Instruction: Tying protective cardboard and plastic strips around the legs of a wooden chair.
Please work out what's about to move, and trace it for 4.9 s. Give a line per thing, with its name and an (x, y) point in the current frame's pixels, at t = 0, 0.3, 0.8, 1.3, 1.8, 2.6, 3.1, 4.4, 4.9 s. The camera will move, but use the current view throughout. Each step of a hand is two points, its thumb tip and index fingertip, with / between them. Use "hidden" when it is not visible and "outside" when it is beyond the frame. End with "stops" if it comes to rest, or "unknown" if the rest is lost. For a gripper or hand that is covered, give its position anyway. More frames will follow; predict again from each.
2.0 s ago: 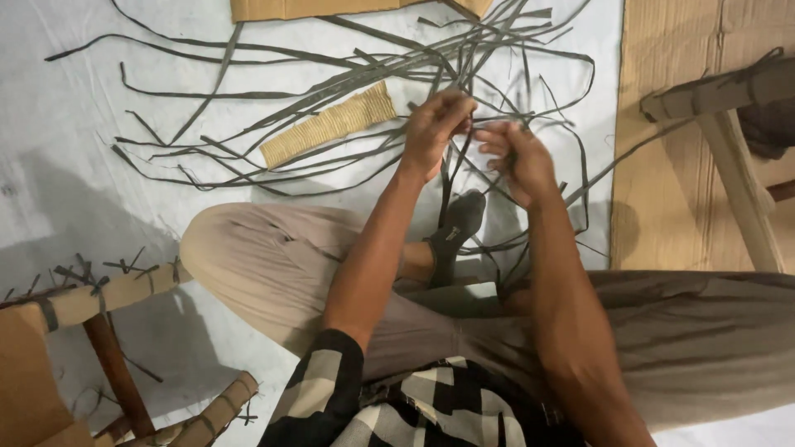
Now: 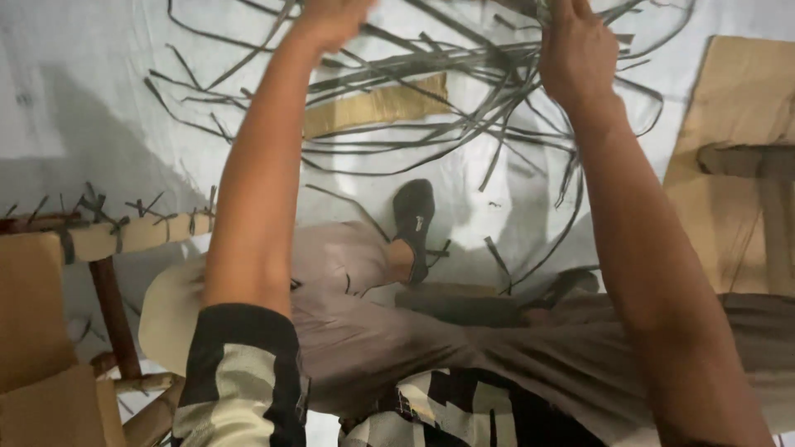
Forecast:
pile of long black plastic strips: (422, 62) (446, 36) (433, 36) (437, 40) (481, 13) (478, 20) outside outside outside
narrow corrugated cardboard piece: (375, 106) (375, 106) (375, 106) (375, 106) (375, 106) (375, 106) (400, 38) outside outside
small bunch of short black strips: (553, 19) (468, 156) (463, 219) (630, 108) (721, 105) (663, 135) (629, 135) (682, 68) (682, 68)
short black plastic strip: hidden hidden hidden hidden hidden hidden hidden (592, 197) (718, 175)
left hand: (380, 16)/(362, 28) (404, 69)/(395, 73) (442, 77)/(431, 78) (497, 117)/(498, 115) (578, 211)/(613, 203) (506, 94)/(506, 94) (524, 65)/(535, 56) (581, 168)/(576, 171) (697, 181)/(702, 184)
right hand: (554, 27)/outside (468, 165)/(470, 166) (442, 221)/(447, 229) (623, 98)/(636, 105) (716, 138)/(702, 150) (648, 179)/(643, 194) (600, 194)/(592, 200) (630, 195)/(628, 198) (685, 203)/(685, 203)

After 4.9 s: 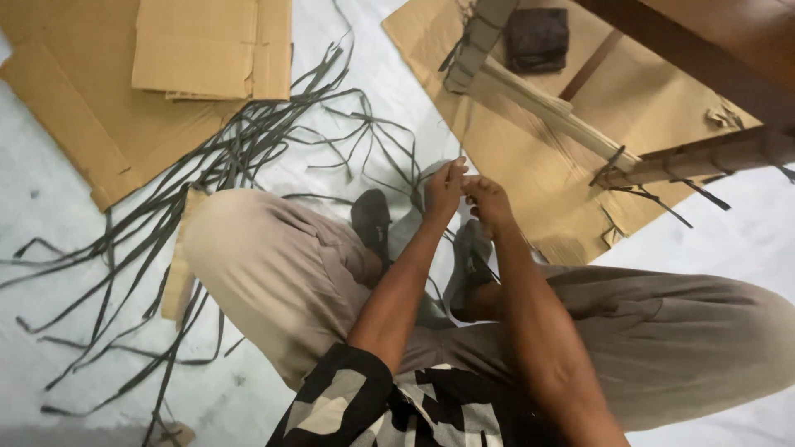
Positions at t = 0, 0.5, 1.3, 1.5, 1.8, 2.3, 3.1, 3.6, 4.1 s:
short black plastic strip: (463, 155) (508, 146) (529, 139) (535, 131) (532, 122) (538, 117) (538, 114) (531, 108) (555, 98)
left hand: (458, 168)/(464, 165) (502, 170)/(503, 164) (541, 102)/(563, 83) (541, 103)/(558, 91) (534, 116)/(545, 103) (544, 107)/(561, 78) (551, 100)/(551, 96) (548, 93)/(547, 88) (552, 102)/(551, 99)
right hand: (467, 185)/(467, 185) (514, 163)/(511, 162) (522, 154)/(522, 157) (530, 137)/(529, 141) (538, 122)/(542, 121) (534, 121)/(539, 124) (528, 125)/(529, 121) (518, 129)/(512, 133) (565, 98)/(561, 107)

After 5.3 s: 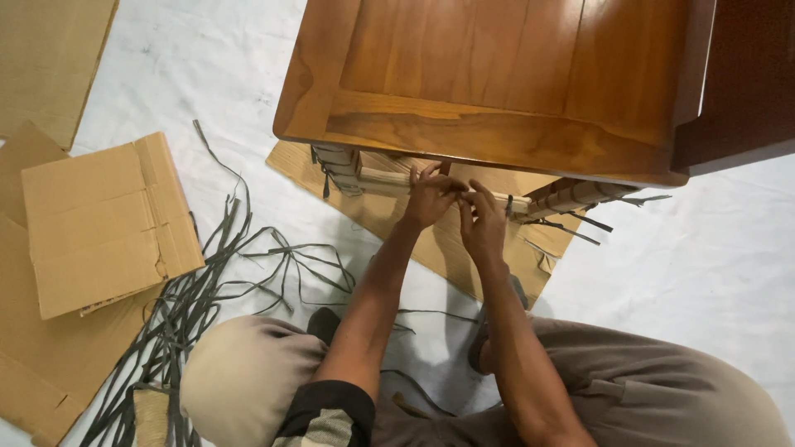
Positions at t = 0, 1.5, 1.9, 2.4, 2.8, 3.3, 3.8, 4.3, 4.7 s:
short black plastic strip: (461, 192) (461, 193) (458, 193) (458, 191) (457, 188) (463, 185) stops
left hand: (464, 195)/(464, 188) (464, 185)/(458, 183) (453, 170)/(449, 169) (450, 164)/(448, 167) (453, 167)/(450, 171) (462, 179)/(460, 180) (460, 191)/(468, 178) stops
right hand: (463, 198)/(464, 196) (472, 196)/(471, 200) (464, 214)/(460, 211) (465, 218)/(459, 214) (466, 210)/(464, 196) (460, 193)/(463, 190) (468, 185)/(465, 190) (472, 187)/(474, 193) (469, 189)/(470, 187)

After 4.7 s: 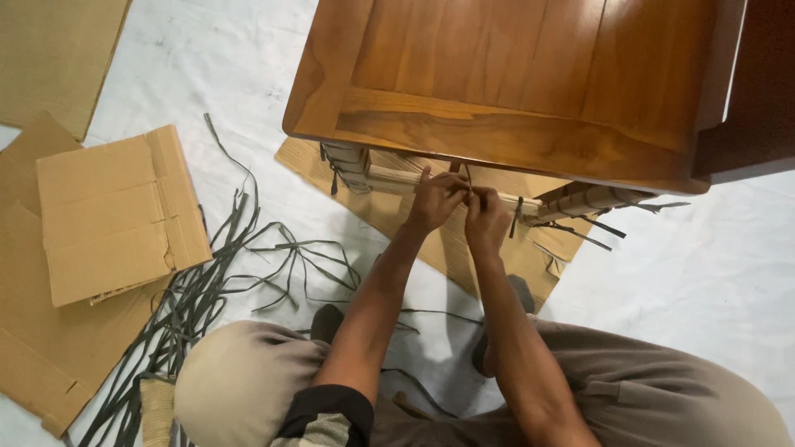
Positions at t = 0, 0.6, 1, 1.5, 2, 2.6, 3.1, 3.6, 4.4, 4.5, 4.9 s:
short black plastic strip: (470, 187) (468, 190) (464, 189) (462, 191) (458, 200) (461, 198) (450, 198) (440, 207) stops
short black plastic strip: hidden hidden hidden hidden hidden hidden hidden (355, 267) (362, 268) (364, 267) (392, 246)
left hand: (466, 193)/(467, 189) (465, 193)/(468, 189) (462, 193)/(463, 188) (464, 186)/(459, 188) (463, 181)/(459, 180) (465, 178)/(462, 177) (441, 202)/(442, 195) (417, 233)/(416, 229) (357, 267)/(358, 265) (362, 266)/(361, 265) (390, 236)/(389, 230)
right hand: (472, 194)/(473, 192) (470, 199)/(470, 199) (471, 198)/(470, 197) (465, 199)/(466, 196) (459, 213)/(461, 217) (459, 218)/(458, 223) (484, 208)/(478, 216) (456, 227)/(453, 231) (412, 267)/(412, 272) (412, 267)/(412, 269) (406, 246)/(395, 249)

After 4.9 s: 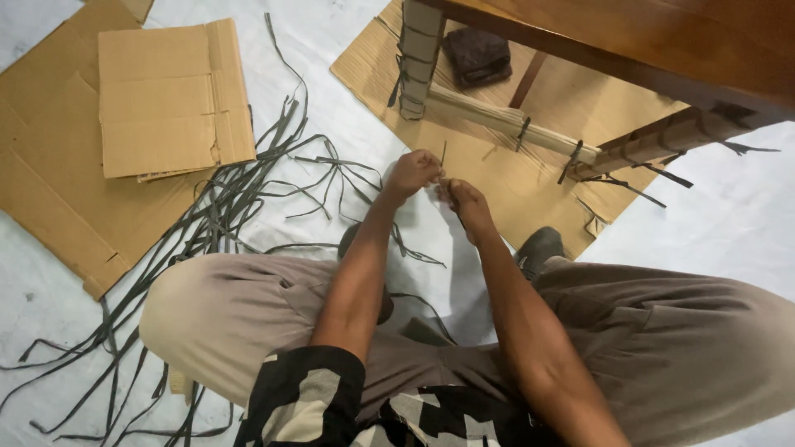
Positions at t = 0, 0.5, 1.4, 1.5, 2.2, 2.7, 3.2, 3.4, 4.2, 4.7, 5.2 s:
short black plastic strip: (442, 176) (456, 181) (462, 174) (459, 169) (459, 165) (473, 126) (482, 120) (479, 119) (475, 137) (472, 132) (468, 125)
left hand: (438, 170)/(438, 166) (435, 144)/(434, 138) (467, 136)/(472, 122) (469, 139)/(472, 126) (478, 124)/(477, 123) (474, 125)/(473, 116) (478, 133)/(475, 128) (473, 125)/(472, 123) (483, 129)/(478, 122) (479, 124)/(477, 120) (476, 131)/(479, 126)
right hand: (455, 181)/(443, 183) (463, 183)/(462, 191) (473, 154)/(471, 151) (471, 150)/(471, 150) (466, 150)/(463, 148) (483, 122)/(475, 133) (489, 110)/(487, 116) (495, 103)/(490, 110) (473, 153)/(477, 150) (462, 152)/(463, 157) (470, 146)/(465, 143)

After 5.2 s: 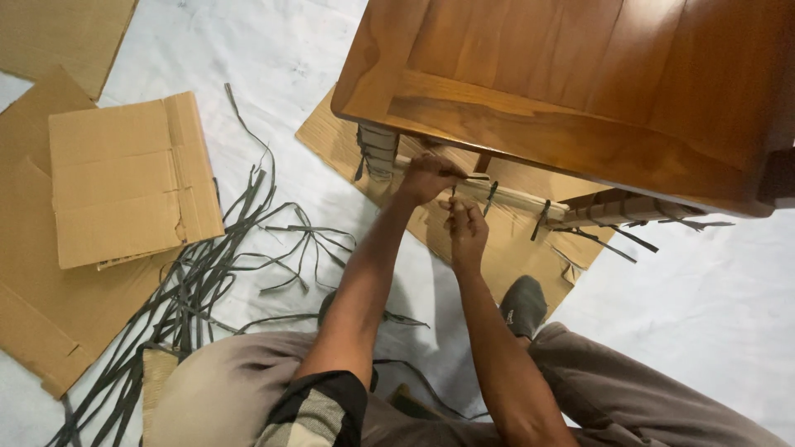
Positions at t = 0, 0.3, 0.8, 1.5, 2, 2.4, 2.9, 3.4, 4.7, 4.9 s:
left hand: (460, 183)/(463, 178) (460, 187)/(465, 180) (464, 187)/(467, 180) (465, 182)/(469, 173) (463, 183)/(459, 178) (469, 183)/(466, 175) (464, 171)/(458, 171) (465, 159)/(454, 159) (458, 185)/(460, 177) (462, 186)/(461, 177)
right hand: (459, 205)/(453, 201) (454, 195)/(457, 192) (464, 182)/(470, 181) (467, 184)/(465, 197) (471, 180)/(471, 188) (471, 180)/(472, 189) (468, 190)/(466, 196) (463, 195)/(461, 205) (466, 179)/(465, 183) (468, 180)/(468, 183)

